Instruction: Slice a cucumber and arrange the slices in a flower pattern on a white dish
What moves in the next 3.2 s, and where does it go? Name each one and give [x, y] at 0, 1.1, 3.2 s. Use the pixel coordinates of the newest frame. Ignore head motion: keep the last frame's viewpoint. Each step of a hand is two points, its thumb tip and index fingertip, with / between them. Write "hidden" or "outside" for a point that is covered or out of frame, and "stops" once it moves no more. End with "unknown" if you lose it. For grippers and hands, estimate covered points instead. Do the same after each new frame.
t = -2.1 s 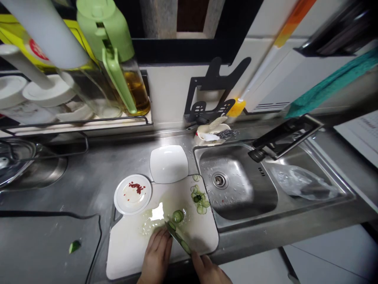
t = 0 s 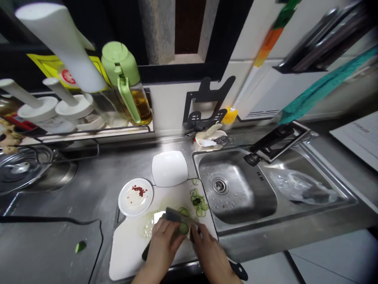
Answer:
kitchen knife: [184, 219] [189, 234] [178, 240]
dark green cucumber: [148, 251] [167, 238] [164, 231]
left hand: [180, 234]/[179, 227] [170, 238]/[171, 229] [166, 239]/[169, 234]
right hand: [206, 241]/[192, 227] [206, 258]/[193, 247] [206, 265]/[189, 255]

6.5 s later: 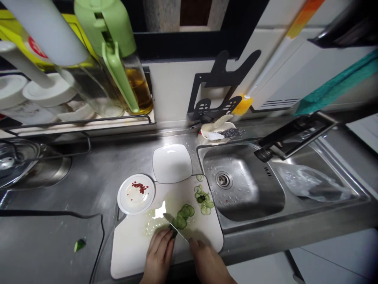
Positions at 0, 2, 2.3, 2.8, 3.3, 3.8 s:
kitchen knife: [180, 233] [183, 243] [181, 240] [177, 232] [178, 232] [184, 238]
dark green cucumber: [171, 234] [168, 233] [167, 233] [169, 234] [141, 240] [125, 237]
left hand: [170, 240]/[173, 232] [170, 240]/[173, 233] [170, 240]/[173, 233] [169, 241]/[173, 233] [146, 241]/[143, 229] [133, 236]/[123, 222]
right hand: [204, 254]/[190, 248] [210, 269]/[196, 263] [209, 268]/[193, 258] [202, 255]/[188, 251] [200, 253]/[188, 249] [215, 254]/[196, 235]

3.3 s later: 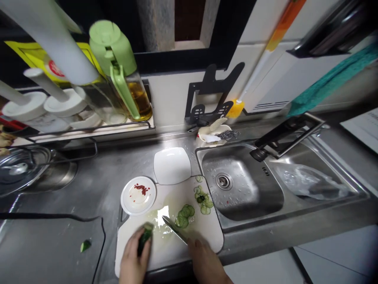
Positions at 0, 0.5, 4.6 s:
kitchen knife: [178, 232] [185, 237] [191, 246]
dark green cucumber: [144, 239] [128, 238] [122, 248]
round cucumber slice: hidden [180, 229] [148, 222]
left hand: [148, 240]/[145, 229] [136, 235]/[126, 222] [182, 225]/[193, 223]
right hand: [201, 251]/[189, 248] [214, 251]/[196, 234] [218, 273]/[201, 262]

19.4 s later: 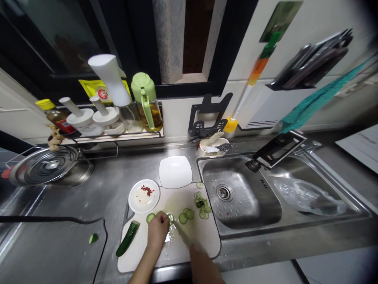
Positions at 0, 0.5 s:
left hand: [166, 218]/[168, 220] [149, 218]/[151, 221]

